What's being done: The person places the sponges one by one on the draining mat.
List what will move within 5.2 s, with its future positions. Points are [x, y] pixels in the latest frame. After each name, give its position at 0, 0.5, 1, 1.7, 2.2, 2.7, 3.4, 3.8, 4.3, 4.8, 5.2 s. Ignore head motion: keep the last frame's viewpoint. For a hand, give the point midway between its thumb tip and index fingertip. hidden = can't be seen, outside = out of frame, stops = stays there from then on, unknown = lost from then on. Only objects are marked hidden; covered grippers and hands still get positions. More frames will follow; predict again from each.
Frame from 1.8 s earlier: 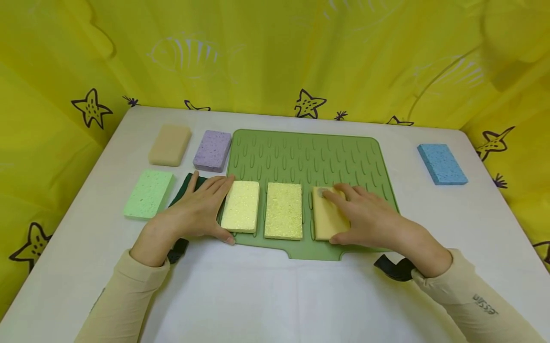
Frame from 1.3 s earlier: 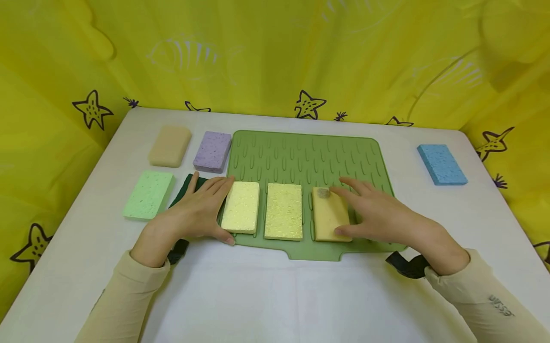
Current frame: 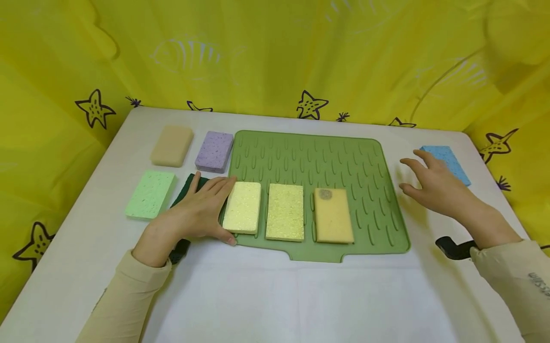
blue sponge: [446, 164] [446, 164] [443, 165] [442, 165] [442, 172] [441, 176] [439, 177] [438, 177] [437, 177] [432, 179] [420, 184]
right hand: [406, 173] [431, 173] [450, 177] [451, 175] [448, 175] [438, 166] [435, 165] [434, 164] [435, 161] [428, 165] [415, 171]

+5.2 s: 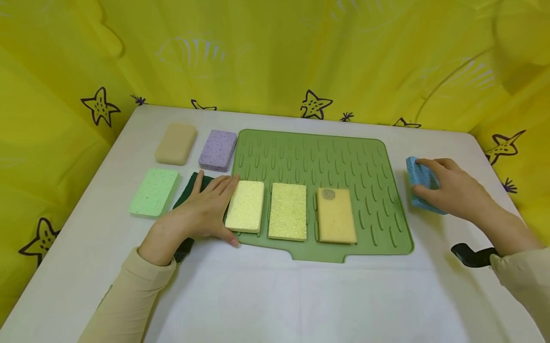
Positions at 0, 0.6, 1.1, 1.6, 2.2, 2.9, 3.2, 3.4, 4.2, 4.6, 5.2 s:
blue sponge: [425, 185] [401, 195] [385, 204] [380, 212] stops
right hand: [419, 171] [397, 184] [382, 195] [374, 204] [377, 200] [394, 180] [390, 180] [388, 188] [390, 199] [389, 199] unknown

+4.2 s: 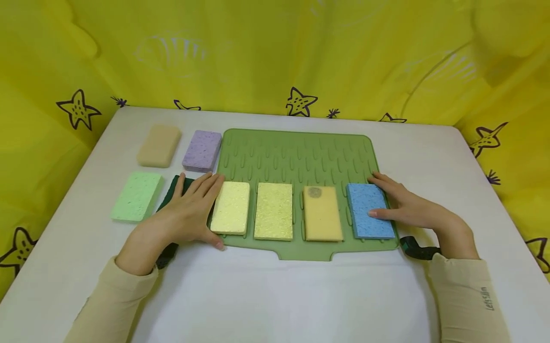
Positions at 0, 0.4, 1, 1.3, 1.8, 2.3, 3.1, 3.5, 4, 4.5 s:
yellow sponge with dark green scouring pad: [174, 194] [174, 194] [174, 194] [187, 201] [194, 194] [212, 181] [251, 171] [264, 170] [284, 165] [304, 163]
left hand: [227, 211] [219, 211] [204, 208] [199, 203] [204, 193] [221, 179] [260, 171] [275, 170] [294, 175] [310, 171]

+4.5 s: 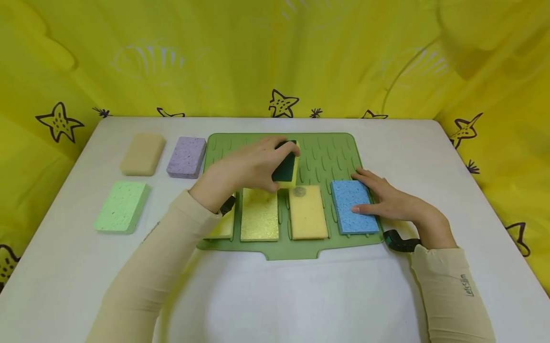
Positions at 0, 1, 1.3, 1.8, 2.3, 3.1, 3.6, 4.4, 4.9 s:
yellow sponge with dark green scouring pad: [284, 164] [318, 154] [324, 150] [335, 154] [341, 154] stops
left hand: [292, 171] [329, 157] [336, 153] [344, 158] [347, 157] [345, 158] [343, 153] [319, 145] [295, 147]

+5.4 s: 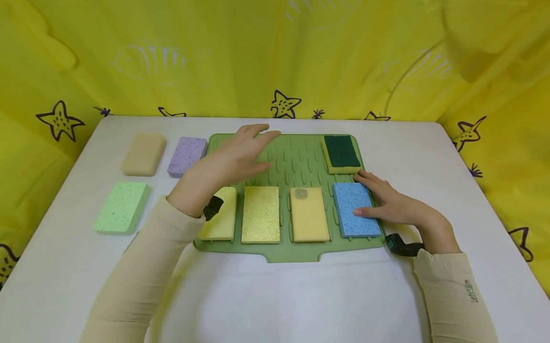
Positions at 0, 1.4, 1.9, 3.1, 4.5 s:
purple sponge: [187, 156] [187, 156] [187, 156] [190, 160] [201, 156]
left hand: [279, 149] [217, 151] [207, 161] [198, 162] [210, 146]

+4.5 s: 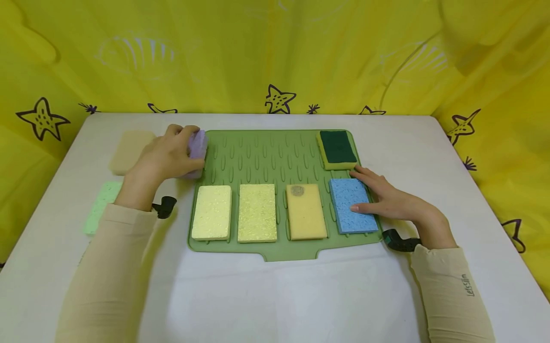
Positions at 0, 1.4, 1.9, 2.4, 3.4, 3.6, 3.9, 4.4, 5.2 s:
purple sponge: [193, 154] [253, 155] [269, 156] [281, 157] [299, 155] stops
left hand: [203, 144] [264, 144] [280, 145] [294, 147] [313, 148] [315, 149] [317, 150] [310, 154] [307, 163]

